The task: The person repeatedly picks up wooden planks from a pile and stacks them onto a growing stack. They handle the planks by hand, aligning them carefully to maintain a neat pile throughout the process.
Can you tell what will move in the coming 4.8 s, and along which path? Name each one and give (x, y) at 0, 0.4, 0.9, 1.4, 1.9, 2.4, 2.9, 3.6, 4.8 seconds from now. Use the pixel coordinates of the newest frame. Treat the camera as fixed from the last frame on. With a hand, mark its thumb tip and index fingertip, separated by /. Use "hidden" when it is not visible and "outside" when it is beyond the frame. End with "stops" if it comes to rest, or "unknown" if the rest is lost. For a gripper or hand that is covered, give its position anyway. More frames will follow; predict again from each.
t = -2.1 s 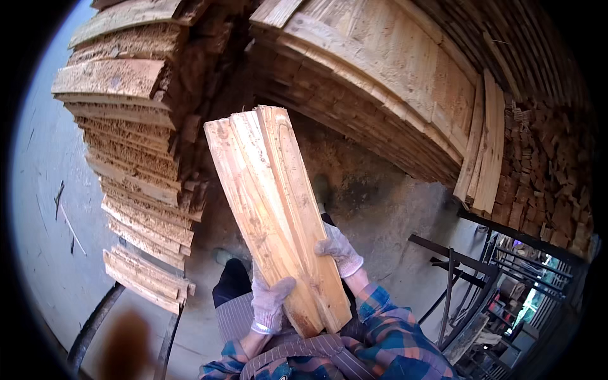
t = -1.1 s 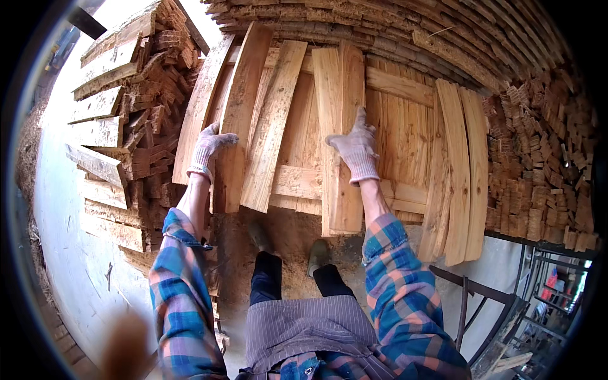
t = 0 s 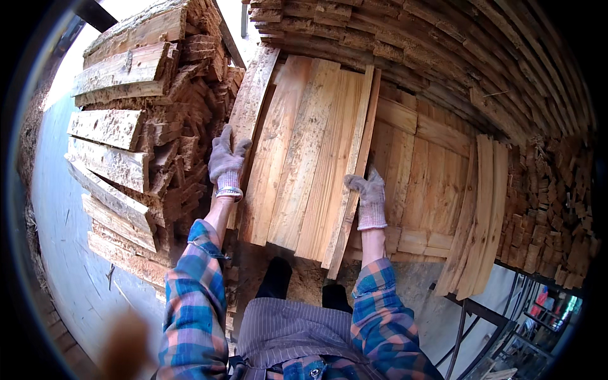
yellowish wooden planks: (355, 171) (369, 167) (378, 181) (378, 193) hidden hidden hidden hidden (384, 169)
bundle of pale planks: (195, 340) (195, 340) (195, 340) (195, 340) (195, 340) (197, 339) (200, 336) (243, 360) (279, 331)
left hand: (248, 142)/(226, 129) (246, 145)/(222, 132) (249, 135)/(236, 126) (261, 265)/(242, 246) (237, 363)/(237, 366) (207, 350)/(210, 347) (215, 350)/(215, 345) (259, 372)/(268, 365) (282, 356)/(264, 340)
right hand: (354, 176)/(359, 162) (354, 175)/(386, 155) (386, 178)/(400, 159) (380, 153)/(392, 136) (258, 323)/(251, 309) (209, 338)/(206, 323) (210, 339)/(207, 323) (249, 358)/(250, 345) (295, 342)/(290, 321)

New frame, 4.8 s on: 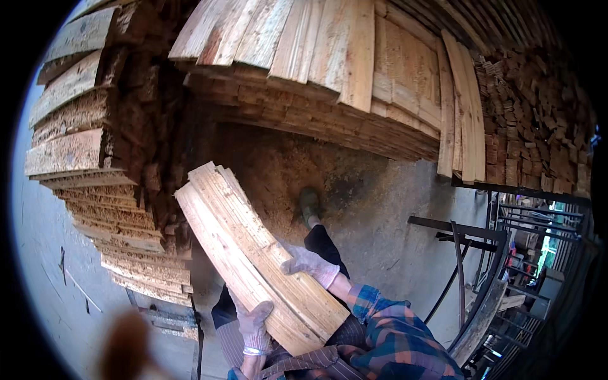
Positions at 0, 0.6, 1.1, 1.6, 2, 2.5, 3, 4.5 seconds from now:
bundle of pale planks: (257, 256) (415, 62) (427, 53) (452, 45) (452, 45) (452, 45) (413, 49) (389, 65)
long knotted plank: (465, 104) (465, 104) (465, 104) (442, 99) (469, 110) (480, 105) stops
wide knotted plank: (477, 114) (477, 114) (477, 114) (446, 107) (460, 126) (487, 114) stops
left hand: (268, 305)/(236, 285) (412, 83)/(388, 42) (420, 56)/(406, 26) (435, 81)/(416, 67) (474, 95)/(452, 83) (434, 47)/(415, 25) (399, 58)/(381, 46) (318, 28)/(295, 19)
right hand: (284, 271)/(270, 245) (425, 72)/(426, 65) (437, 77)/(434, 73) (461, 111)/(460, 105) (472, 132)/(469, 128) (493, 112)/(496, 104) (409, 70)/(425, 69) (414, 68)/(416, 74)

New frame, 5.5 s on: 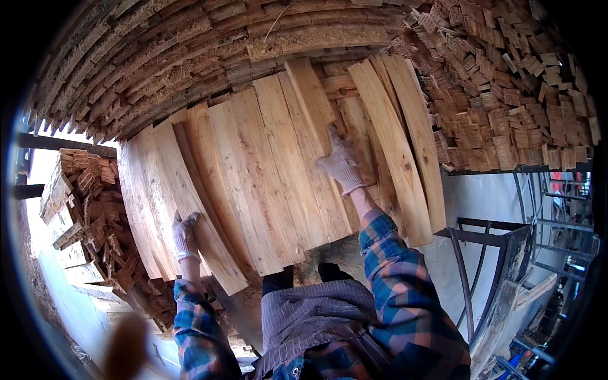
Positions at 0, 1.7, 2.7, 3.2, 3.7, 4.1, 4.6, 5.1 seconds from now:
rough-edged wooden plank: (195, 209) (250, 227) (252, 264) (230, 269) (237, 280) (224, 292) (170, 236) (169, 199)
tan plank with dark knot: hidden (315, 189) (252, 198) (168, 128) (158, 139) (168, 137) stops
pale flat plank: hidden (308, 199) (243, 214) (154, 146) (150, 175) (189, 246) (166, 261) (166, 261)
smooth tan plank: hidden (308, 197) (247, 214) (149, 156) (146, 184) (189, 245) (157, 239) (194, 190)
left hand: (191, 216)/(185, 206) (261, 243)/(246, 228) (247, 261)/(235, 276) (230, 276)/(222, 283) (238, 289)/(230, 290) (235, 302)/(225, 300) (177, 245)/(158, 234) (159, 207)/(153, 203)
right hand: (323, 160)/(336, 126) (343, 224)/(328, 176) (289, 218)/(256, 182) (195, 142)/(165, 124) (191, 173)/(162, 154) (203, 255)/(181, 239) (163, 241)/(157, 211) (207, 202)/(210, 170)

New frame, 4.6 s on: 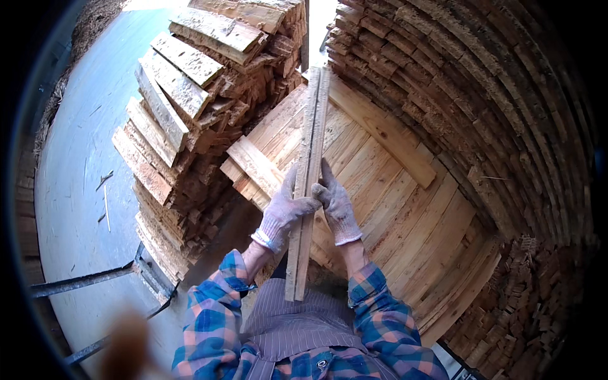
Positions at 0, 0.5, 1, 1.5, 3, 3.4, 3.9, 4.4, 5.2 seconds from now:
rough-edged wooden plank: (302, 180) (312, 147) (294, 141) (291, 121) (277, 120) stops
smooth tan plank: (313, 180) (346, 175) (313, 153) (302, 129) (294, 133) stops
pale plank with two knots: (161, 103) (161, 103) (161, 103) (161, 103) (167, 91) (167, 88) (149, 100) (162, 149) (321, 162)
knotted pine plank: (174, 83) (174, 83) (174, 83) (174, 83) (174, 83) (174, 68) (163, 91) (178, 146) (326, 173)
orange-tinted pine plank: hidden hidden hidden hidden (164, 50) (177, 58) (165, 82) (184, 141) (345, 194)
wide pine planks with dark knots: (187, 58) (187, 58) (187, 58) (187, 58) (185, 45) (195, 51) (190, 77) (209, 143) (368, 207)
left hand: (318, 203)/(298, 169) (305, 145)/(299, 134) (288, 134)/(287, 126) (279, 117)/(278, 112) (176, 105)/(167, 98) (177, 95)/(176, 93) (155, 100)/(163, 103) (166, 166)/(178, 158) (317, 173)/(314, 149)
right hand: (312, 187)/(326, 160) (339, 192)/(363, 178) (315, 170)/(336, 151) (300, 155)/(324, 140) (204, 86)/(219, 55) (210, 65)/(230, 50) (194, 110)/(217, 89) (201, 171)/(209, 160) (366, 223)/(375, 212)

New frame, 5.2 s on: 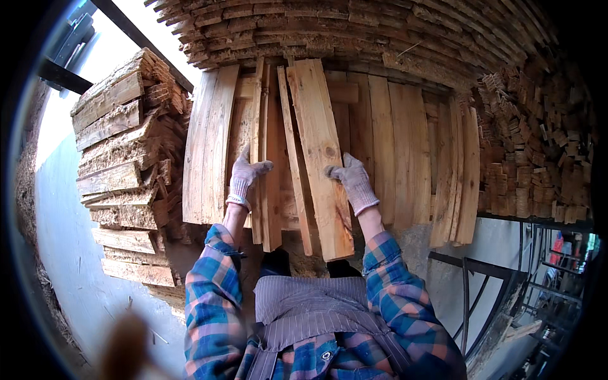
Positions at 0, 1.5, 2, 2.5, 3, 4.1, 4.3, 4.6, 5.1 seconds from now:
rough-edged wooden plank: (198, 147) (198, 147) (198, 147) (199, 140) (202, 135) (199, 135) stops
knotted pine plank: (271, 157) (282, 150) (276, 151) stops
orange-tinted pine plank: (295, 161) (312, 157) (303, 157) stops
wide pine planks with dark knots: (323, 157) (353, 161) (377, 161) (349, 158) (323, 155) (322, 152) (350, 145) stops
left hand: (263, 162)/(248, 146) (308, 184)/(305, 158) (297, 165)/(277, 140) (203, 148)/(185, 144) (201, 149)/(186, 145) (189, 147)/(183, 147) (250, 159)/(229, 143) (320, 178)/(307, 152) (354, 193)/(354, 169)
right hand: (332, 170)/(334, 155) (365, 155)/(365, 154) (387, 166)/(384, 167) (359, 163)/(355, 164) (311, 162)/(343, 131) (323, 155)/(344, 132) (360, 163)/(378, 143) (370, 152)/(371, 140) (409, 149)/(418, 133)

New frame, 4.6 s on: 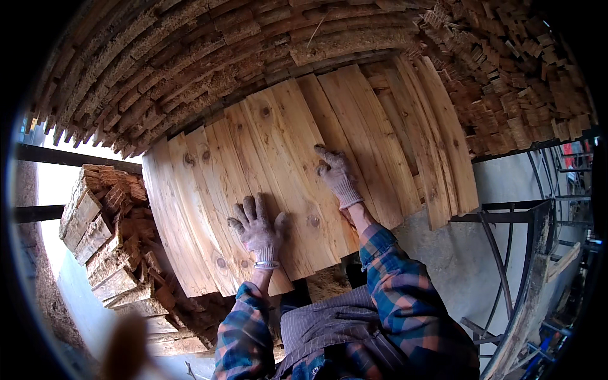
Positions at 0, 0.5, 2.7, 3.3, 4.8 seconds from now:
light brown flat plank: (331, 157) hidden (255, 243) stops
narrow sawdust-covered plank: hidden hidden (273, 296) (277, 253) (262, 244)
narrow tan plank: (432, 138) (432, 138) hidden (432, 142) (200, 137)
left hand: (282, 215)/(258, 196) (322, 215)/(310, 191) (258, 288)/(257, 282) (236, 245)/(255, 228) (258, 244)/(265, 226)
right hand: (322, 163)/(317, 151) (359, 143)/(361, 120) (263, 262)/(241, 246) (432, 153)/(447, 135) (251, 144)/(230, 121)

